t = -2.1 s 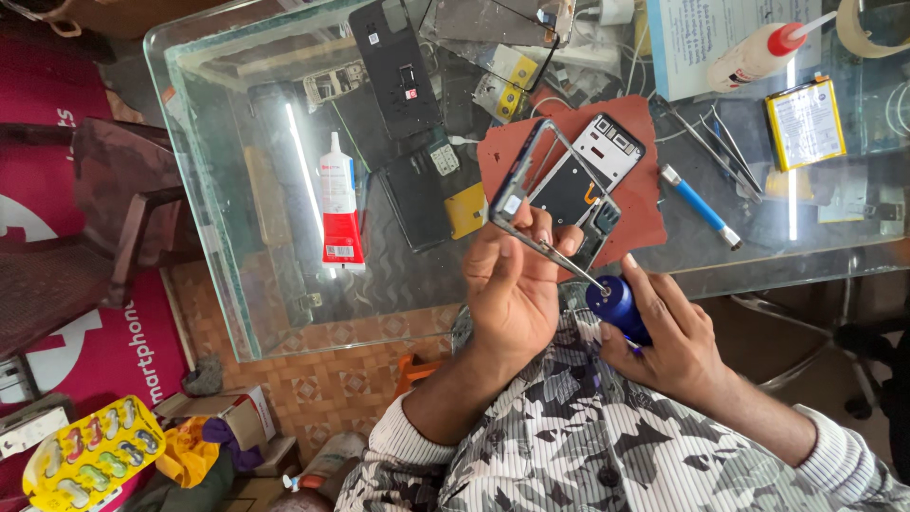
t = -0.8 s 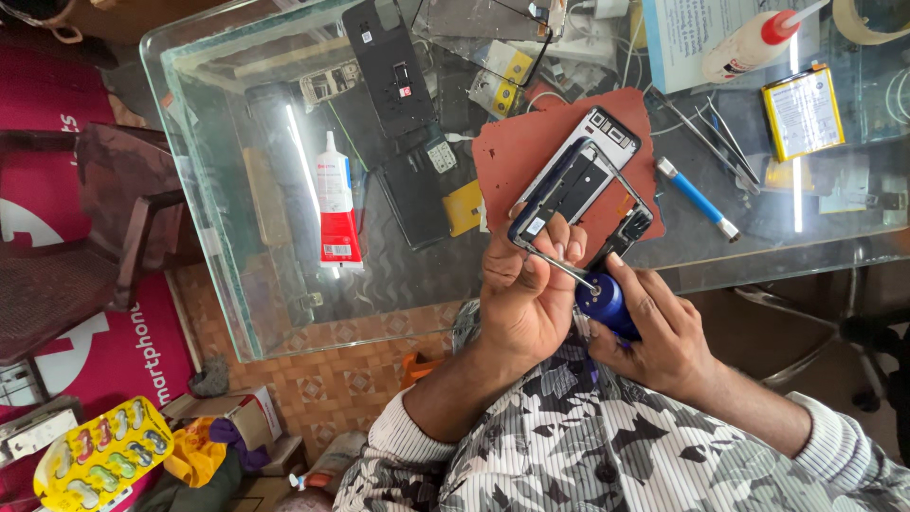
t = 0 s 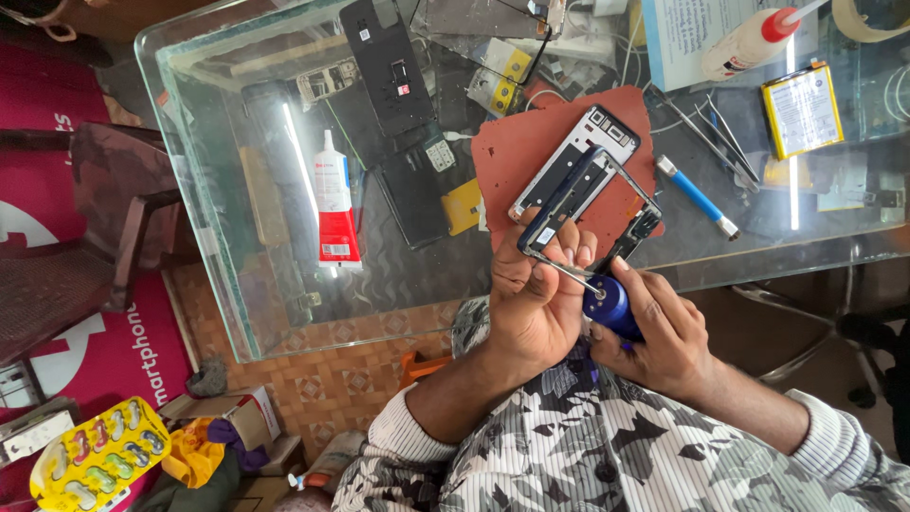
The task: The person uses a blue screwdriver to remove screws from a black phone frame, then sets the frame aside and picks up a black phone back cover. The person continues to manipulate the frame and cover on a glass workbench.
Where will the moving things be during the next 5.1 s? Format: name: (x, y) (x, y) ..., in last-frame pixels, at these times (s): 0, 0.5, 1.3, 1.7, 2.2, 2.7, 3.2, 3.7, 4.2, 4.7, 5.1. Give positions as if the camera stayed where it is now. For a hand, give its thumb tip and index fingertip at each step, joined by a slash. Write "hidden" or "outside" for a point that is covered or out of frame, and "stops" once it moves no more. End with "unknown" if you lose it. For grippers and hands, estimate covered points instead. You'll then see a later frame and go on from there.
black phone frame: (590, 213) (590, 213) (586, 211) (549, 220) (539, 234) (575, 264) (574, 264) (574, 264) (570, 261) (565, 262) (527, 282)
dark blue electric screwdriver: (610, 306) (611, 305) (611, 302) (611, 276) (610, 261) (636, 272) (635, 274) (634, 274) (626, 283) (631, 263) (611, 293)
left hand: (542, 273)/(545, 259) (542, 272)/(542, 258) (543, 270)/(547, 256) (518, 199)/(520, 178) (534, 204)/(527, 155) (565, 235)/(567, 184) (563, 240)/(565, 180) (548, 266)/(563, 180) (532, 273)/(556, 180) (549, 219)/(555, 187) (487, 231)/(492, 213)
right hand: (595, 319)/(622, 261) (597, 319)/(621, 259) (599, 317)/(624, 255) (602, 296)/(615, 227) (605, 282)/(615, 219) (632, 288)/(641, 227) (634, 289)/(640, 231) (633, 289)/(637, 232) (629, 301)/(623, 247) (626, 278)/(630, 223) (611, 313)/(609, 252)

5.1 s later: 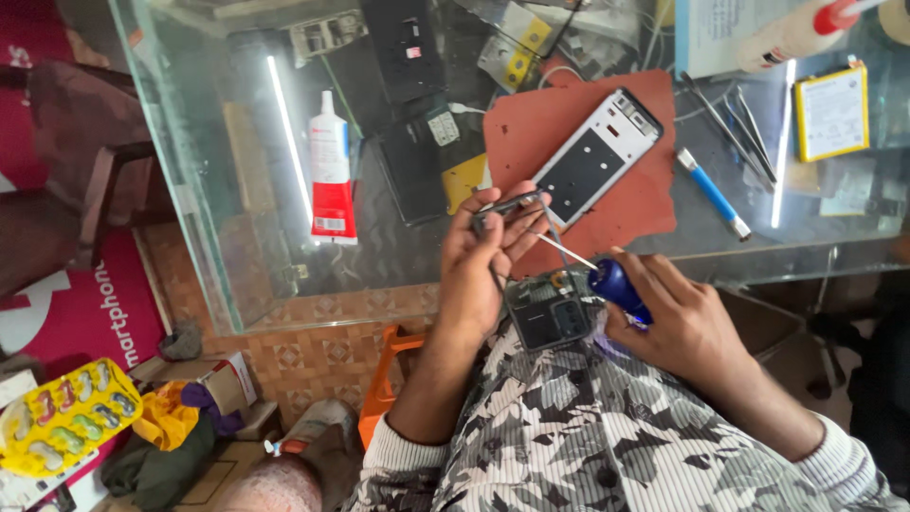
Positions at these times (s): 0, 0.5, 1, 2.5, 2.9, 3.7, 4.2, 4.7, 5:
black phone frame: (530, 270) (534, 271) (543, 264) (593, 262) (591, 262) (578, 264) (582, 270) stops
dark blue electric screwdriver: (616, 287) (602, 310) (607, 299) (634, 283) (633, 282) (642, 279) (676, 268) (714, 253) (735, 244)
left hand: (493, 214)/(498, 195) (498, 213)/(513, 194) (499, 199)/(526, 180) (584, 233)/(599, 193) (576, 225)/(595, 192) (575, 220)/(574, 171) (580, 227)/(586, 181) (599, 229)/(599, 190) (605, 234)/(607, 192)
right hand: (613, 307)/(618, 245) (593, 333)/(606, 269) (595, 319)/(621, 256) (627, 299)/(644, 238) (626, 297)/(645, 239) (637, 295)/(655, 235) (679, 285)/(682, 225) (712, 270)/(719, 207) (733, 268)/(735, 198)

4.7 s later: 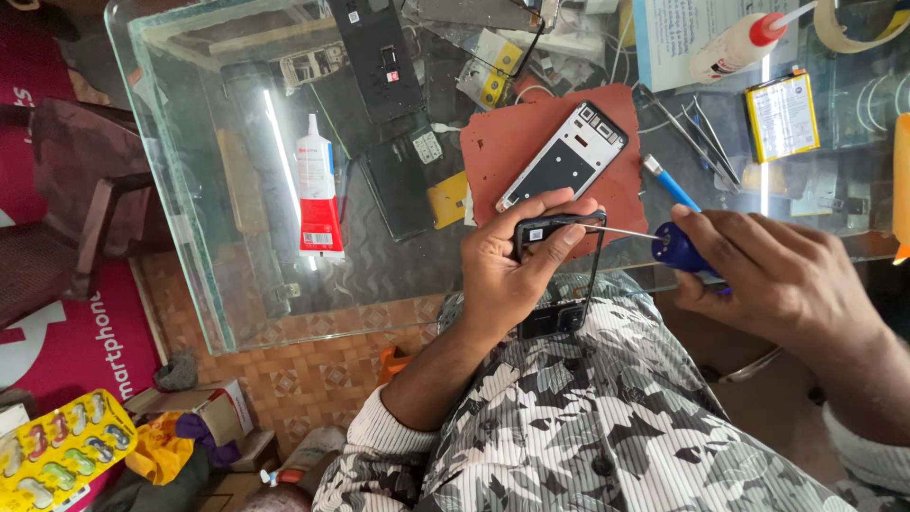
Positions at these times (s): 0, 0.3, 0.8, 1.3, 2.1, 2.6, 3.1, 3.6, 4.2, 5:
black phone frame: (557, 273) (559, 275) (563, 279) (555, 274) (531, 267) (517, 278) (533, 281) (534, 285) (354, 304) (378, 284)
dark blue electric screwdriver: (682, 250) (701, 241) (678, 243) (681, 239) (611, 241) (592, 253) (654, 272) (685, 271) (657, 180) (481, 240)
red work mat: (553, 171) (553, 171) (553, 171) (553, 171) (553, 171) (553, 171) (553, 171) (553, 171) (568, 179) (415, 202)
silver and black phone body: (563, 164) (563, 164) (563, 164) (563, 164) (563, 164) (563, 164) (563, 164) (563, 164) (572, 168) (425, 192)
slim light blue screwdriver: (674, 188) (674, 188) (674, 188) (674, 188) (674, 188) (674, 188) (674, 188) (674, 188) (616, 204) (549, 223)
left hand: (571, 232)/(569, 195) (576, 235)/(576, 196) (588, 238)/(590, 200) (575, 229)/(572, 190) (457, 186)/(556, 184) (484, 208)/(536, 190) (568, 243)/(575, 210) (582, 252)/(593, 232) (315, 254)/(325, 216) (347, 225)/(378, 204)
right hand: (682, 268)/(683, 207) (702, 265)/(696, 198) (681, 268)/(671, 203) (684, 255)/(675, 199) (620, 256)/(601, 200) (594, 269)/(585, 212) (659, 288)/(653, 235) (689, 281)/(680, 233) (629, 192)/(666, 160) (463, 252)/(489, 194)

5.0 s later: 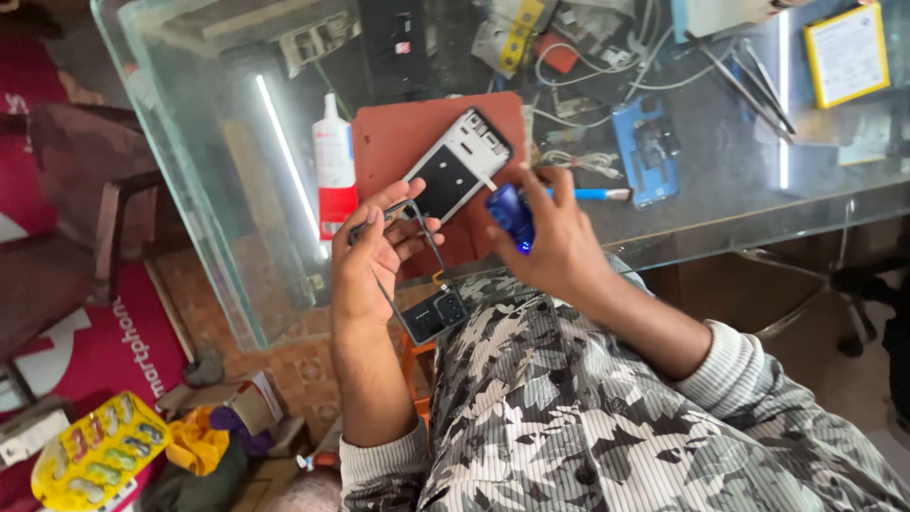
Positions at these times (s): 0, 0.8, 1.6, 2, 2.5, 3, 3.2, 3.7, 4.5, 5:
black phone frame: (408, 272) (461, 256) (744, 254) (875, 280) outside outside outside hidden hidden (798, 324)
dark blue electric screwdriver: (512, 218) (702, 217) (853, 283) outside outside outside outside outside outside (807, 346)
left hand: (372, 212)/(401, 187) (445, 196)/(463, 177) (800, 196)/(813, 190) outside outside outside outside outside outside (825, 258)/(821, 286)
right hand: (494, 231)/(518, 167) (675, 229)/(709, 177) (815, 302)/(888, 238) (889, 346)/outside outside outside outside outside outside outside

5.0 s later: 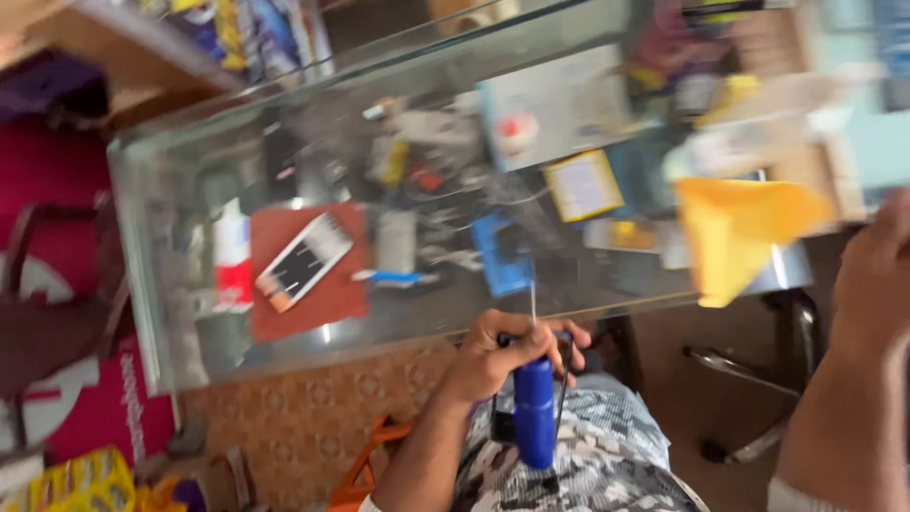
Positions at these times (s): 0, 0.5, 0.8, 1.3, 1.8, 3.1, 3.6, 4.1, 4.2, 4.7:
black phone frame: (529, 391) (357, 368) (318, 349) (313, 326) (304, 329) (299, 334) (298, 335) (292, 335) stops
dark blue electric screwdriver: (535, 411) (399, 328) (408, 326) (405, 307) (409, 305) (416, 300) (402, 307) (420, 310) (422, 309) (437, 311)
left hand: (544, 335)/(555, 361) (345, 307)/(362, 298) (318, 302)/(331, 281) (324, 285)/(339, 265) (317, 289)/(331, 270) (321, 303)/(334, 272) (321, 299)/(334, 278) (315, 300)/(326, 285) stops
right hand: (855, 191)/(830, 190) (391, 346)/(399, 308) (413, 344)/(400, 288) (413, 321)/(395, 271) (420, 316)/(400, 269) (417, 324)/(408, 266) (408, 319)/(396, 275) (426, 321)/(416, 274) (426, 324)/(417, 276) (435, 332)/(434, 281)

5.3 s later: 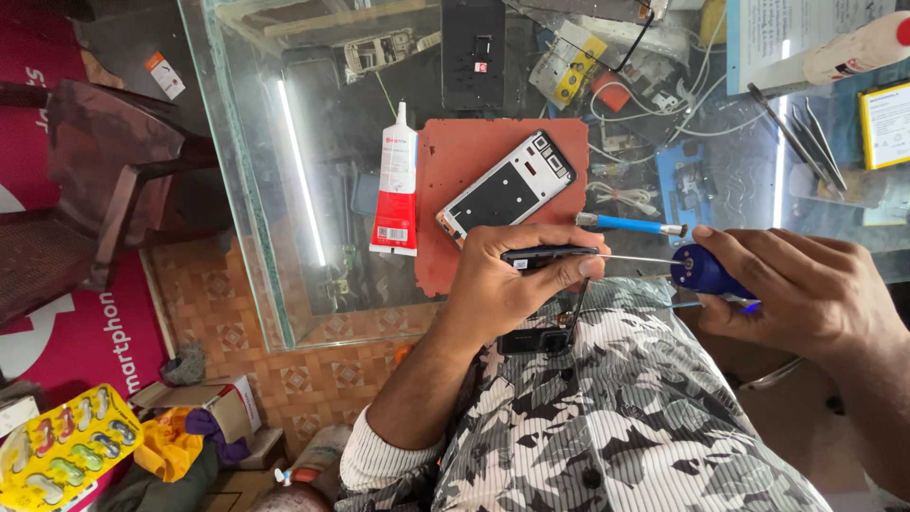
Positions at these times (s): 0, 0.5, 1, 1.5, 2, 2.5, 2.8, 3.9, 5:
black phone frame: (543, 299) (543, 299) (544, 302) (552, 300) (529, 288) (534, 288) (532, 288) (544, 277) (524, 260)
dark blue electric screwdriver: (707, 272) (710, 273) (699, 278) (675, 265) (673, 277) (677, 267) (672, 269) (628, 279) (629, 311)
left hand: (594, 265)/(600, 243) (594, 265)/(599, 244) (601, 278)/(603, 253) (608, 289)/(608, 242) (548, 234)/(567, 213) (559, 241)/(579, 215) (559, 243)/(576, 217) (449, 190)/(575, 173) (438, 166)/(515, 159)
right hand: (694, 299)/(710, 233) (698, 295)/(712, 234) (685, 303)/(699, 236) (678, 278)/(683, 219) (678, 287)/(671, 235) (679, 279)/(676, 227) (674, 282)/(672, 225) (630, 295)/(632, 235) (634, 331)/(623, 270)

